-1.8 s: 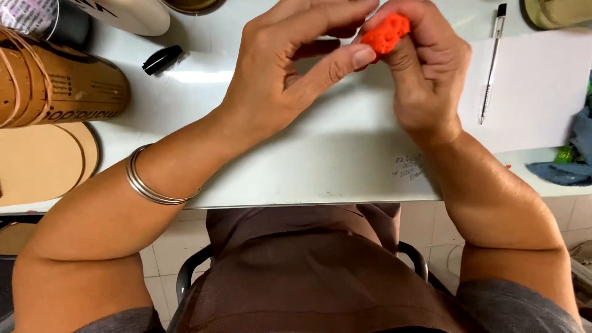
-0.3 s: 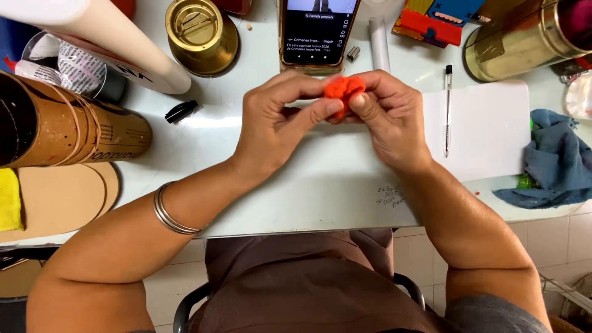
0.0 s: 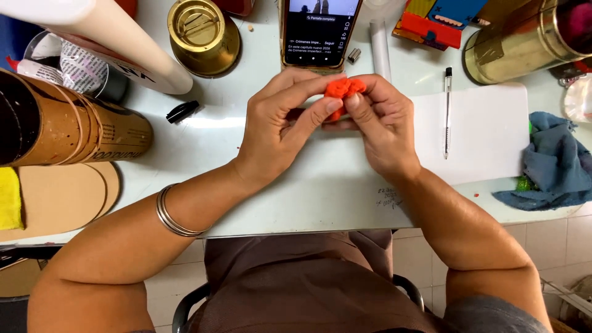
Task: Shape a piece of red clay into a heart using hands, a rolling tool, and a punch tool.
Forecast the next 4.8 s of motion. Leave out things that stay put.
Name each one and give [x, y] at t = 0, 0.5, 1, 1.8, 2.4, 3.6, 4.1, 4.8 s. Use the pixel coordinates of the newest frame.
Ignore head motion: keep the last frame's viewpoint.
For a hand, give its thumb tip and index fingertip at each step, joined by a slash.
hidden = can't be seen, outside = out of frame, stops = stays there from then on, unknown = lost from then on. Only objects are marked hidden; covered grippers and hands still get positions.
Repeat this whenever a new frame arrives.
red clay: [343, 94] [338, 105] [335, 101] [337, 109] [325, 118] [332, 109] [348, 102] [335, 98]
left hand: [334, 104]/[340, 75] [335, 108]/[335, 96] [327, 96]/[335, 74] [334, 106]/[343, 82] [329, 106]/[332, 92] [327, 106]/[337, 82] [340, 119]/[341, 84] [333, 106]/[339, 77]
right hand: [352, 98]/[342, 93] [348, 114]/[334, 100] [353, 108]/[331, 95] [337, 109]/[330, 103] [344, 119]/[324, 109] [347, 112]/[328, 97] [350, 97]/[341, 100] [362, 100]/[332, 89]

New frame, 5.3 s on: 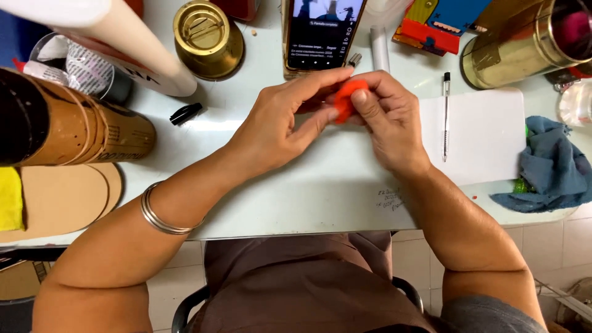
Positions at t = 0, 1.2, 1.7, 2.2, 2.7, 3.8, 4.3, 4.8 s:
red clay: [348, 98] [343, 99] [338, 96] [348, 104] [337, 109] [341, 103] [348, 99] [339, 133]
left hand: [337, 114]/[350, 70] [340, 109]/[347, 83] [327, 92]/[339, 75] [337, 109]/[343, 85] [336, 107]/[339, 88] [331, 102]/[334, 91] [336, 105]/[339, 97] [315, 176]/[314, 131]
right hand: [358, 93]/[347, 95] [342, 108]/[337, 101] [332, 124]/[339, 89] [349, 111]/[346, 104] [342, 127]/[339, 114] [343, 119]/[339, 93] [340, 113]/[343, 98] [337, 139]/[335, 123]

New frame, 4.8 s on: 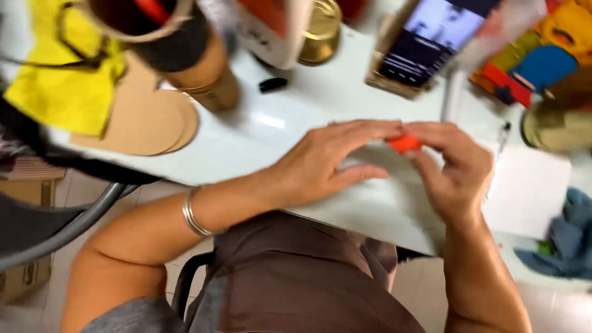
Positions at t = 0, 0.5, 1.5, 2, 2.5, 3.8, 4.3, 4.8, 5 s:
red clay: [404, 143] [250, 142] stops
white lotion bottle with orange label: [273, 28] [354, 91] [487, 193] [491, 192] [459, 244] [465, 219] [451, 139] [307, 55] [254, 25]
black bottle cap: hidden hidden [320, 169] [318, 173] [339, 188] [344, 178] [322, 141] hidden hidden
left hand: [385, 170]/[399, 131] [247, 156]/[234, 133] [319, 179]/[333, 157] [307, 165]/[332, 152] [323, 184]/[354, 157] [333, 179]/[355, 151] [328, 194]/[333, 144] [261, 168]/[260, 148] [263, 149]/[254, 123]

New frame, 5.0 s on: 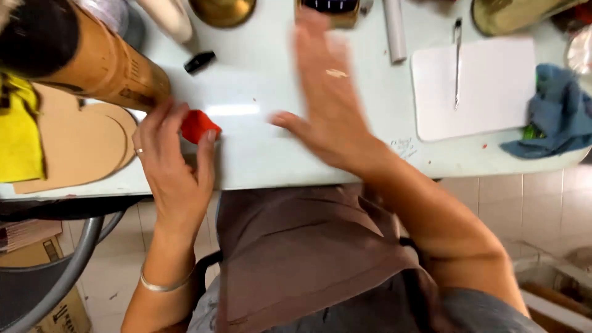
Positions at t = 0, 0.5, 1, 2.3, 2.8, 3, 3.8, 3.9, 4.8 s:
red clay: [199, 127] [192, 141] [194, 147] [197, 149] [199, 151] [197, 150] [200, 149] [200, 151] [208, 135]
left hand: [207, 132]/[186, 109] [219, 131]/[188, 109] [219, 133]/[191, 118] [206, 135]/[190, 119] [211, 138]/[194, 122] [208, 142]/[193, 125] [211, 135]/[198, 122] [211, 138]/[199, 124] [224, 148]/[208, 121]
right hand: [270, 113]/[293, 33] [265, 204]/[266, 132] [274, 123]/[269, 41] [352, 226]/[333, 187] [272, 149]/[238, 91] [287, 126]/[252, 63] [281, 154]/[280, 92] [302, 130]/[316, 65] [336, 206]/[353, 140]

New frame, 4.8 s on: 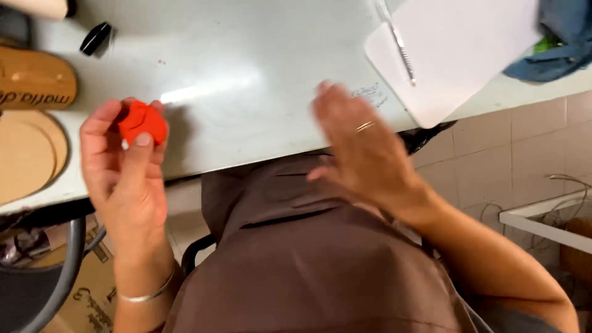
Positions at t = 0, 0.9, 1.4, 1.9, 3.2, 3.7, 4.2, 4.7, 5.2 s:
red clay: [143, 124] [146, 129] [266, 102] [263, 101] [255, 118] [255, 112] [266, 131] [259, 92] [259, 92]
white rolling tube: outside outside outside outside outside outside outside [290, 46] [273, 112]
left hand: [146, 137]/[118, 110] [155, 145]/[128, 116] [278, 116]/[259, 88] [266, 111]/[257, 89] [248, 112]/[250, 106] [253, 118]/[250, 97] [263, 126]/[265, 125] [230, 90]/[212, 59] [273, 103]/[241, 47]
right hand: [303, 178]/[308, 100] [222, 184]/[185, 148] [376, 46]/[390, 59] unknown

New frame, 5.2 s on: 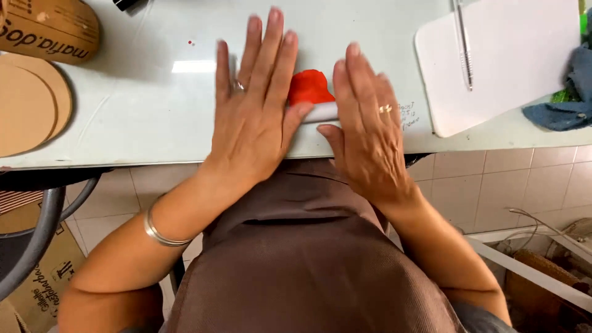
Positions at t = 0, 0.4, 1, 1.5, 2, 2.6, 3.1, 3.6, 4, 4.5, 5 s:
red clay: [310, 89] [310, 89] [310, 89] [316, 98] [309, 105] [300, 113] [291, 93] stops
white rolling tube: [320, 112] [311, 62] [310, 114] [414, 191] [433, 170] [340, 122] [295, 105] [284, 70] [295, 95] [300, 112] [300, 136]
left hand: [314, 101]/[294, 36] outside/[278, 16] [294, 104]/[287, 50] [313, 76]/[308, 59] unknown
right hand: [319, 128]/[337, 66] [335, 37]/outside [337, 129]/[326, 97] [379, 168]/[416, 155] [438, 170]/[449, 156] [369, 113]/[355, 105] [314, 120]/[303, 71] [298, 57]/[276, 16] [311, 116]/[298, 54] [316, 141]/[305, 94] [330, 147]/[322, 132]

